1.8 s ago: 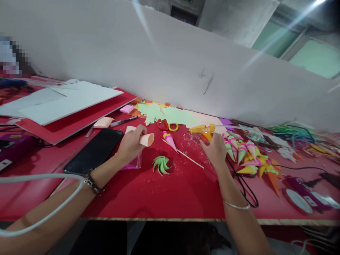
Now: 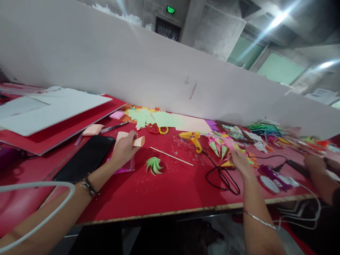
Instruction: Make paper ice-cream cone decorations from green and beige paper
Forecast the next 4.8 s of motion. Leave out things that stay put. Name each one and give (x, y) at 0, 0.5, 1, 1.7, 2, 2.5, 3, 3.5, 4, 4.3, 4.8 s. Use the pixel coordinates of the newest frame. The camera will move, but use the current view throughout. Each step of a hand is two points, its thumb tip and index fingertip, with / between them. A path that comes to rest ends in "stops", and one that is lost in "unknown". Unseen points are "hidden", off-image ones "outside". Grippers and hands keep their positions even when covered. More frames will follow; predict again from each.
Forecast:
green paper swirl: (154, 165) (154, 165) (154, 165) (156, 163) (153, 157) (150, 155) (150, 154) (153, 153) (157, 148) stops
left hand: (140, 144)/(138, 138) (142, 143)/(137, 138) (143, 144)/(137, 139) (145, 151)/(149, 139) (155, 163)/(160, 147) (157, 162)/(158, 154) (150, 157)/(155, 139) (149, 159)/(158, 141) (155, 153)/(158, 143) (155, 151)/(157, 143) (154, 147)/(155, 144)
right hand: (232, 150)/(226, 154) (215, 154)/(220, 157) (155, 163)/(154, 154) (161, 154)/(158, 157) (160, 150)/(157, 152) (154, 155)/(152, 144) (141, 162)/(147, 145) (149, 155)/(148, 148) (157, 147)/(158, 144) (157, 145)/(157, 141) (153, 149)/(153, 143)

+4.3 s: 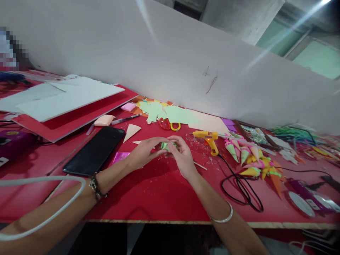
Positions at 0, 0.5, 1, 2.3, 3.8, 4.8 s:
beige paper cone: (141, 142) (141, 142) (141, 142) (151, 144) (161, 145) (164, 145)
left hand: (166, 150)/(169, 141) (165, 146)/(167, 142) (164, 144)/(168, 139) (154, 149)/(154, 142) (160, 147)/(164, 142) (159, 146)/(161, 143)

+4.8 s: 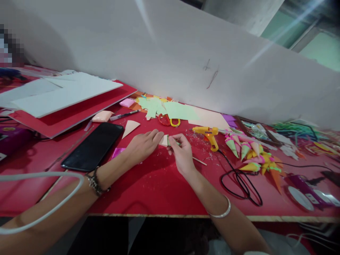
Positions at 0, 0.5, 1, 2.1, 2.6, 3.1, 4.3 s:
beige paper cone: (162, 140) (160, 141) (157, 145) (156, 147) (156, 147) (155, 152) (162, 152)
green paper swirl: (171, 141) (172, 143) (172, 145) (165, 143) (165, 144) (159, 149) (164, 143)
left hand: (158, 141)/(160, 139) (158, 145)/(160, 137) (156, 147)/(155, 145) (165, 153)/(159, 155) (165, 156)/(159, 158) (164, 154)/(165, 150) (167, 163)/(164, 164)
right hand: (171, 138)/(172, 140) (169, 140)/(167, 138) (166, 142)/(165, 142) (172, 142)/(164, 131) (168, 145)/(163, 130) (156, 156)/(152, 143) (157, 150)/(158, 147)

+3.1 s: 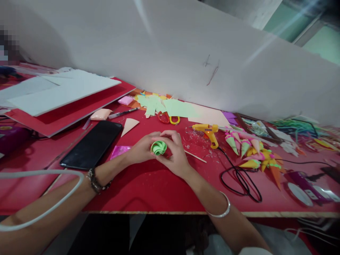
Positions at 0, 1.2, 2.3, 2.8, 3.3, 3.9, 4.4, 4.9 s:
beige paper cone: (154, 149) (161, 150) (168, 145) (169, 141) (171, 136) (161, 140) (163, 153) (163, 153)
green paper swirl: (159, 147) (164, 141) (171, 138) (173, 128) (178, 125) (152, 133) hidden hidden
clear bag of pink clay: (121, 152) (121, 152) (121, 152) (121, 152) (121, 152) (126, 155) (150, 143) (154, 144)
left hand: (164, 151)/(164, 148) (166, 160)/(163, 162) (168, 157)/(168, 157) (167, 152)/(165, 156) (165, 152)/(163, 152) (138, 156)/(142, 145) (158, 153)/(162, 137) (162, 153)/(166, 133)
right hand: (155, 154)/(152, 141) (157, 148)/(157, 145) (162, 144)/(159, 139) (161, 143)/(159, 139) (165, 140)/(162, 139) (165, 145)/(170, 152) (163, 143)/(159, 142) (160, 145)/(154, 143)

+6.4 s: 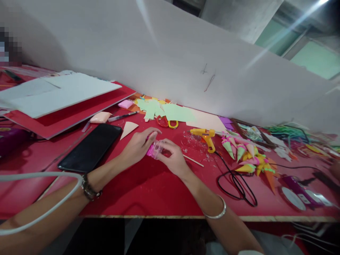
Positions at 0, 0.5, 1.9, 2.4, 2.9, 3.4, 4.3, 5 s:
clear bag of pink clay: (154, 149) (152, 156) (146, 146) (147, 147) (143, 148) (146, 162) stops
left hand: (156, 134)/(160, 135) (158, 137)/(161, 138) (151, 130)/(152, 133) (151, 130)/(152, 135) (151, 132)/(151, 138) (156, 144)/(155, 144) (160, 142)/(158, 149) (156, 133)/(153, 143)
right hand: (154, 153)/(151, 144) (152, 161)/(148, 157) (162, 146)/(161, 144) (167, 142)/(164, 136) (170, 139)/(167, 135) (167, 142)/(166, 138) (162, 147)/(159, 141) (167, 144)/(163, 142)

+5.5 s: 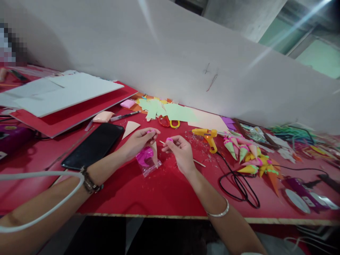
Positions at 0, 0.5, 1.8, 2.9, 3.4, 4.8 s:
beige paper cone: (155, 155) (155, 155) (155, 154) (152, 146) (152, 146) (157, 145)
green paper swirl: hidden hidden (151, 141) (160, 131) (162, 134) (167, 141)
small piece of pink clay: (170, 140) hidden hidden hidden hidden (176, 134)
left hand: (156, 133)/(159, 134) (153, 127)/(156, 138) (158, 145)/(148, 134) (161, 137)/(163, 135) (161, 137)/(163, 140) (167, 151)/(168, 147)
right hand: (168, 141)/(168, 141) (172, 139)/(167, 142) (164, 148)/(156, 142) (176, 135)/(172, 142) (178, 136)/(177, 131) (178, 135)/(178, 129)

